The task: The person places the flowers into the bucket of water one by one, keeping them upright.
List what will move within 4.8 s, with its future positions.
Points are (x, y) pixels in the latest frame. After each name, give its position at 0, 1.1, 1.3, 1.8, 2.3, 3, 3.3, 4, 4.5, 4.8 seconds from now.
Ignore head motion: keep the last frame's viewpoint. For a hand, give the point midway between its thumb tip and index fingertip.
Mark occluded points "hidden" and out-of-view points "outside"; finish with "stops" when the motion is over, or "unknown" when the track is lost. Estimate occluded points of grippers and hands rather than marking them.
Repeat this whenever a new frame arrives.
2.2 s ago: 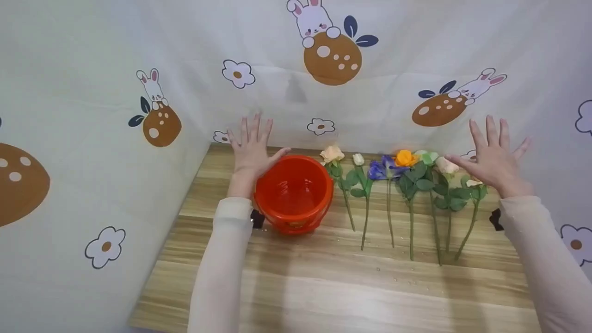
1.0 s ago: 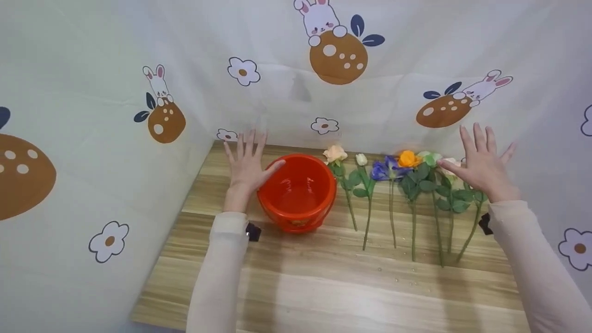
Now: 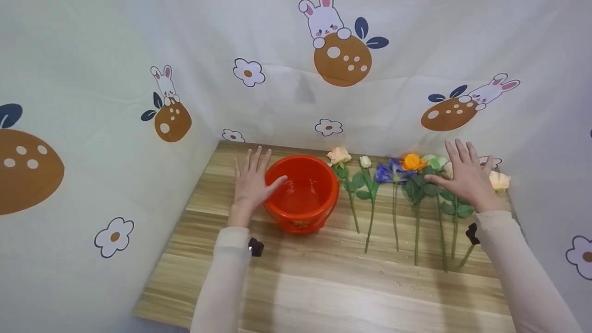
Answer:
left hand: (274, 166) (267, 183) stops
right hand: (432, 161) (409, 173) (405, 175) (392, 180) (380, 186) (367, 192) (363, 194) (354, 200) (349, 203) (348, 204)

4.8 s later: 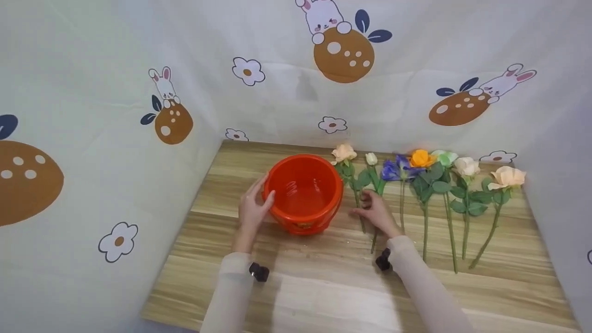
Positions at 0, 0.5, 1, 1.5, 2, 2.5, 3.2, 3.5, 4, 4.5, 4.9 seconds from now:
peach rose with leafy stem: (354, 184) (354, 184) (353, 184) (352, 181) (354, 174) (356, 164) (357, 148) (356, 141) (347, 133) (328, 124) (309, 129)
right hand: (353, 203) (354, 207) (354, 207) (355, 205) (358, 200) (359, 193) (358, 181) (357, 177) (349, 168) (330, 164) (311, 170)

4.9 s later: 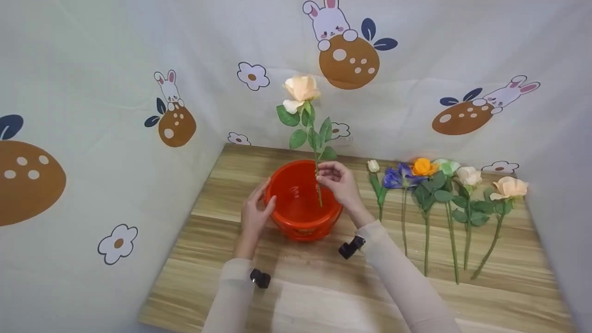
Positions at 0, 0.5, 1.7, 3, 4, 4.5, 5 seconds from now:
peach rose with leafy stem: (313, 135) (292, 155) (289, 175) (293, 179) stops
right hand: (314, 175) (296, 188) (300, 203) (309, 179) (348, 182) (361, 189) (370, 197)

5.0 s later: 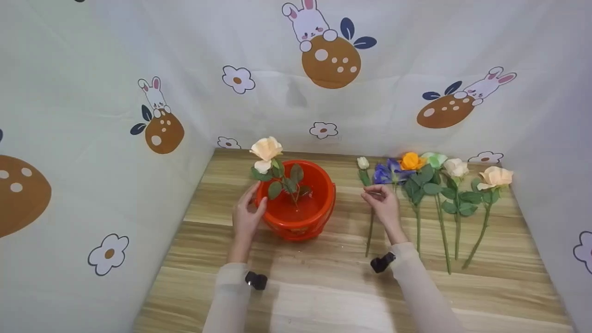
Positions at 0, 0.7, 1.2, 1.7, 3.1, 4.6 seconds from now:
white tulip: (367, 183) (367, 183) (367, 183) (367, 183) (364, 204) (363, 192)
right hand: (361, 194) (369, 206) (370, 210) (369, 211) (368, 211) (368, 192)

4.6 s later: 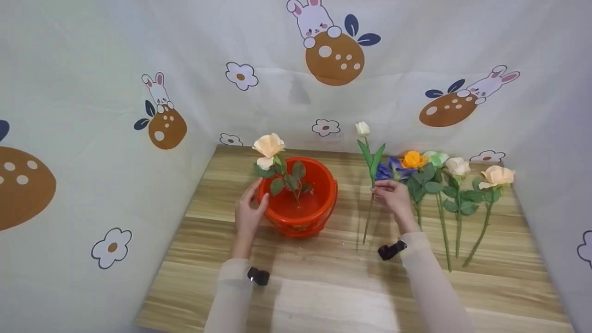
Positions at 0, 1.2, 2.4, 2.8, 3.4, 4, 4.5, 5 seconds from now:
white tulip: (373, 179) (364, 138) (317, 146) (305, 156) (298, 165) stops
right hand: (370, 190) (360, 153) (312, 162) (304, 172) (305, 181) (302, 179) (302, 173) (313, 169)

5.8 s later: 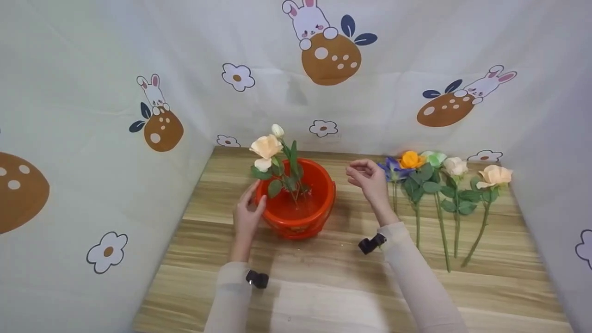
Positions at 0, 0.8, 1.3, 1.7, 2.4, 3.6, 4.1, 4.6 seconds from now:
blue-purple iris: (395, 197) (395, 197) (395, 197) (395, 197) (395, 196) (383, 198) (384, 190) (387, 181)
right hand: (346, 169) (373, 180) (387, 189) (392, 194) (393, 198) (384, 200) (383, 194) (383, 186)

